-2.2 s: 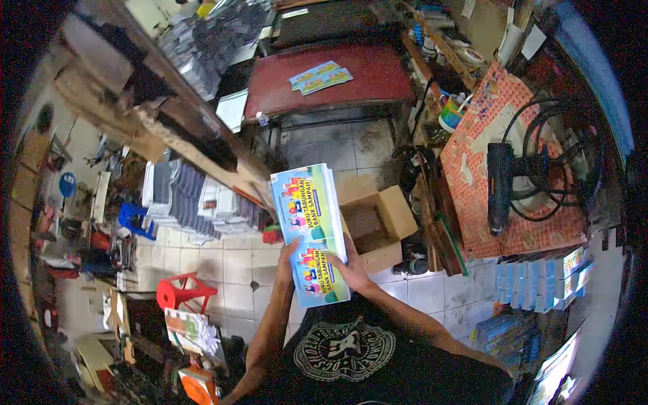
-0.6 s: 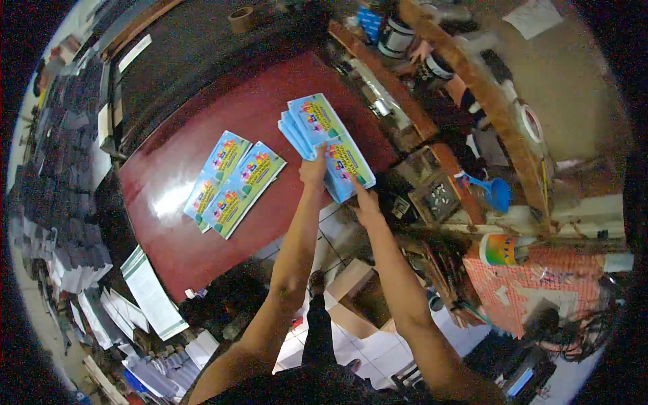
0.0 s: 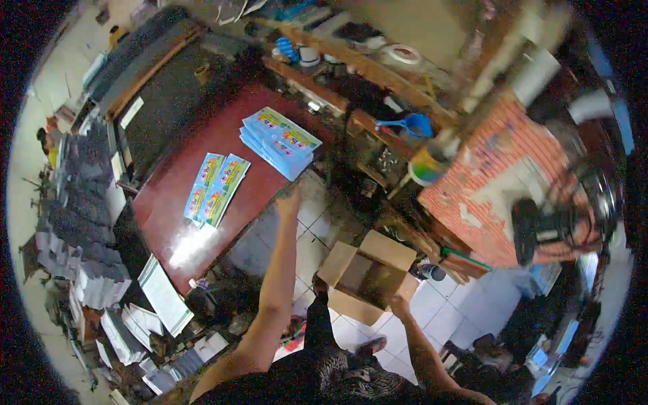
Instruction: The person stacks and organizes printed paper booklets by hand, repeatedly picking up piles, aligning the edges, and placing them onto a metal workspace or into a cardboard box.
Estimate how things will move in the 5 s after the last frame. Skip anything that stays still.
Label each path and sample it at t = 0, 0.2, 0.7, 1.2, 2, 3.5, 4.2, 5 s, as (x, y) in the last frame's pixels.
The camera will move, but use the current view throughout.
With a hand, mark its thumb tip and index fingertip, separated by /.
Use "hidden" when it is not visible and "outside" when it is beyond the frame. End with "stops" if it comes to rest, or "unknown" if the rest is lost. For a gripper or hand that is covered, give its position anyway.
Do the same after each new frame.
stack of blue printed booklets: hidden hidden hidden hidden (580, 218) (576, 204) (580, 212) (581, 212)
blue printed booklet: hidden hidden hidden hidden hidden (583, 203) (589, 213) (598, 209)
left hand: (306, 184)/(279, 190) (329, 263)/(300, 272) (415, 351)/(403, 345) (454, 320)/(448, 320) (539, 255)/(534, 251) (575, 200)/(570, 200) (580, 212)/(578, 209) (581, 210)/(578, 205)
right hand: (384, 302)/(389, 296) (405, 351)/(410, 347) (430, 394)/(429, 394) (498, 341)/(494, 342) (577, 227)/(579, 225) (582, 212)/(581, 209) (587, 216)/(586, 216) (595, 218)/(595, 219)

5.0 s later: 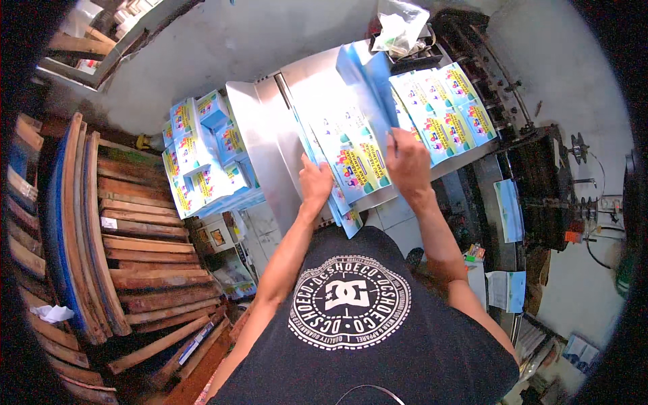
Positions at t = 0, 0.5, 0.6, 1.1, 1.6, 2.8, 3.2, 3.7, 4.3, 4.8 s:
stack of blue printed booklets: (326, 172) (323, 168) (320, 171) (260, 164) (256, 163) (403, 119) (392, 135) (388, 141) (336, 124) (353, 177)
blue printed booklet: (373, 101) (380, 138) (380, 138) (380, 138) (372, 91) hidden hidden hidden hidden hidden
left hand: (325, 161)/(310, 156) (314, 162)/(305, 162) (307, 166)/(299, 162) (243, 178)/(238, 167) (242, 179)/(238, 162) (400, 148)/(386, 113) (385, 146)/(384, 128) (379, 160)/(369, 126) (327, 169)/(319, 154) (312, 185)/(305, 172)
right hand: (389, 139)/(391, 137) (337, 173)/(336, 148) (343, 154)/(346, 134) (341, 139)/(349, 129) (401, 104)/(385, 107) (403, 130)/(407, 116) (421, 146)/(433, 134) (415, 158)/(442, 141) (403, 186)/(389, 147) (367, 187)/(358, 175)

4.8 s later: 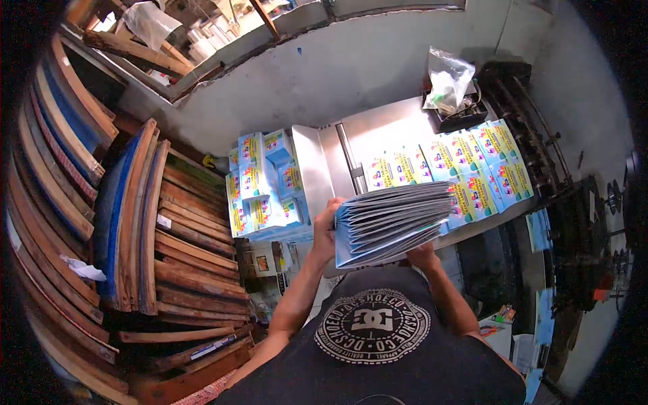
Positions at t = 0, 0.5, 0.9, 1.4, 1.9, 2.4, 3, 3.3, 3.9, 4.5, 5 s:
stack of blue printed booklets: (390, 223) (403, 267) (356, 208) (345, 215) (305, 224) (307, 226) (309, 228) (317, 220) (355, 202) (320, 207) (375, 222)
blue printed booklet: hidden hidden hidden (396, 182) (425, 199) (427, 203) (447, 181) (452, 170) (362, 200) (459, 167) (415, 192)
left hand: (357, 224)/(353, 214) (370, 231)/(368, 217) (347, 222)/(362, 213) (338, 224)/(343, 214) (292, 233)/(303, 221) unknown
right hand: (401, 233)/(395, 223) (416, 236)/(407, 212) (393, 207)/(382, 207) (420, 190)/(410, 196) (425, 196)/(440, 183) (416, 209)/(441, 198) (468, 175)/(458, 175) (468, 173)/(454, 166) (390, 198)/(393, 207) (468, 185)/(462, 173) (381, 218)/(386, 207)

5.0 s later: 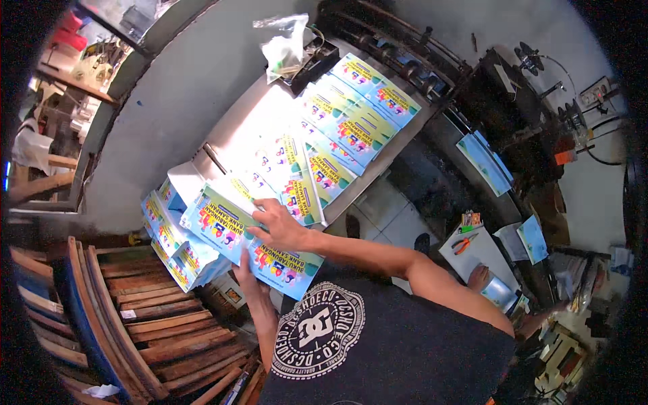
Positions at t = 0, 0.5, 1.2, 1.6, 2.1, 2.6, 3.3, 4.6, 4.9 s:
stack of blue printed booklets: (251, 238) (246, 248) (271, 196) (244, 248) (224, 279) (217, 282) (219, 282) (266, 208) (305, 173)
blue printed booklet: (296, 182) (296, 182) (296, 182) (290, 178) (274, 205) (261, 222) (286, 174) hidden hidden
left hand: (238, 251)/(241, 238) (242, 252)/(236, 245) (256, 209)/(258, 206) (239, 253)/(235, 248) (220, 288)/(217, 284) (213, 289)/(209, 285) (215, 289)/(213, 286) (267, 214)/(248, 204) (296, 188)/(299, 167)
right hand: (252, 232)/(254, 217) (370, 111)/(382, 93) (308, 202)/(299, 181) (288, 180)/(306, 169) (301, 156)/(307, 156) (271, 222)/(279, 204) (297, 158)/(284, 151) (272, 204)/(277, 179) (341, 158)/(351, 123)

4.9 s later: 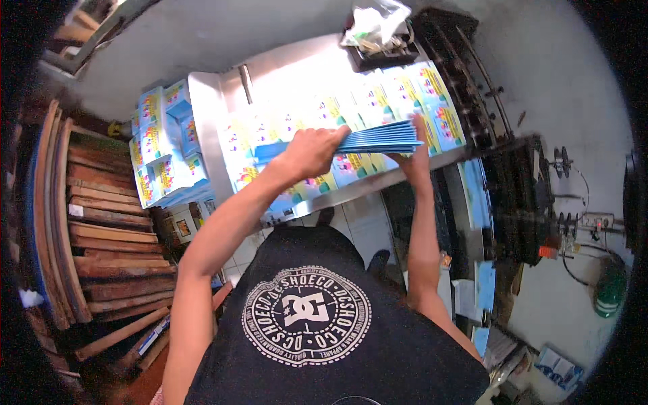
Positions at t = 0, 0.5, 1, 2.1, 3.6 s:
stack of blue printed booklets: (339, 142) (346, 142) (338, 146) (330, 144) (162, 282)
left hand: (325, 152)/(339, 133) (302, 158)/(292, 125) (298, 159)/(275, 125) (330, 160)/(319, 118) (163, 289)/(163, 289)
right hand: (382, 147)/(406, 120) (385, 161)/(393, 135) (388, 155)/(399, 135) (372, 175)/(385, 159) (212, 122)/(211, 95)

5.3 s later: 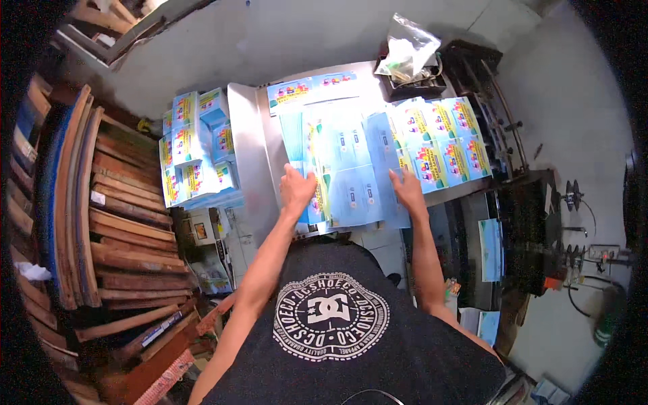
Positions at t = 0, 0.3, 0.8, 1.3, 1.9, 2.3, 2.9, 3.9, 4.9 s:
stack of blue printed booklets: (302, 165) (288, 176) (271, 181) (276, 191) (273, 193) (276, 192) (278, 192) (280, 193) (283, 191)
blue printed booklet: (387, 170) (414, 160) (394, 153) (397, 163) stops
left hand: (309, 172)/(294, 171) (293, 184)/(279, 181) (279, 194)/(263, 190) (284, 188)/(258, 188) (275, 193)/(255, 187) (278, 193)/(258, 189) (282, 193)/(258, 185) (285, 191)/(255, 186) (285, 189)/(259, 183)
right hand: (390, 170)/(402, 162) (419, 164)/(419, 166) (412, 149)/(412, 157) (300, 205)/(305, 190) (336, 179)/(351, 176) (312, 187)/(318, 191) (326, 195)/(361, 169) (308, 200)/(320, 187) (335, 182)/(341, 186)

